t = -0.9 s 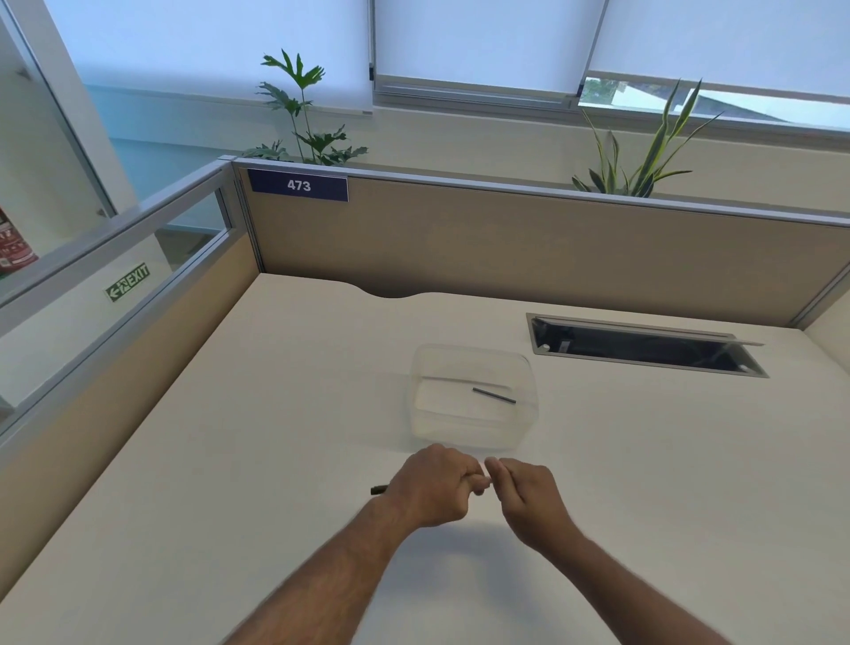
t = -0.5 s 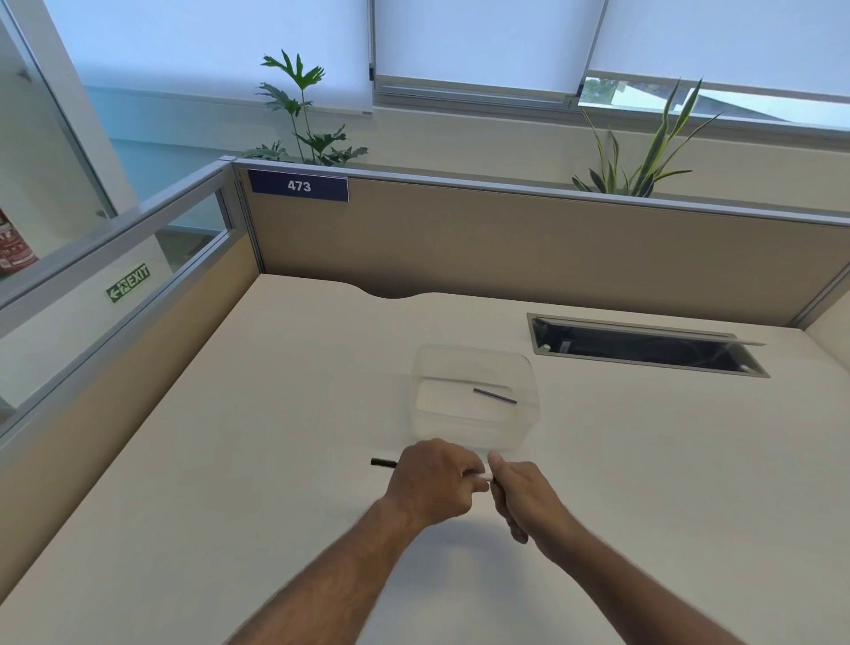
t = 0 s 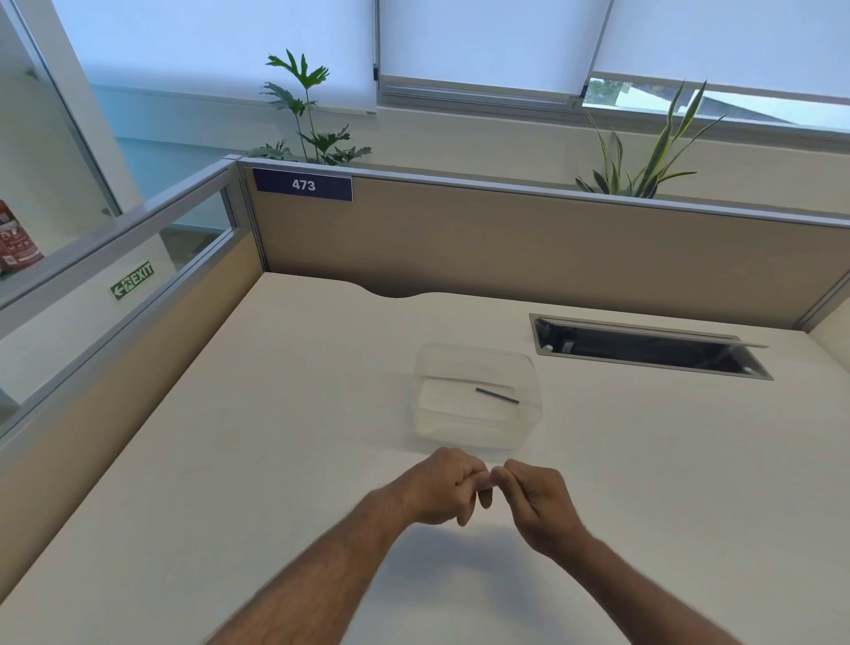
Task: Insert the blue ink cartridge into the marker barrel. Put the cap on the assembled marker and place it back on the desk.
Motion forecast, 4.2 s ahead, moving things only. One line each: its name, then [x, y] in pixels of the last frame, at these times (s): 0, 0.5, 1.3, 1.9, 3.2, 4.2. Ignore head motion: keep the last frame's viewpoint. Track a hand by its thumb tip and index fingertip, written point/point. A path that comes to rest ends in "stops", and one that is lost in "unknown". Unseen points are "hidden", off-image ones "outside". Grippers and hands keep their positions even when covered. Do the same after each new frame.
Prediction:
white marker with black cap: [460, 484] [437, 466] [463, 461] [513, 460] [526, 464] [510, 488]
left hand: [489, 472]/[480, 501] [488, 473]/[479, 479] [492, 446]/[474, 446] [471, 509]/[431, 452] [463, 520]/[419, 449] [464, 520]/[421, 449]
right hand: [497, 461]/[492, 493] [498, 465]/[507, 494] [487, 444]/[485, 442] [519, 423]/[512, 416] [535, 409]/[539, 452] [519, 500]/[530, 502]

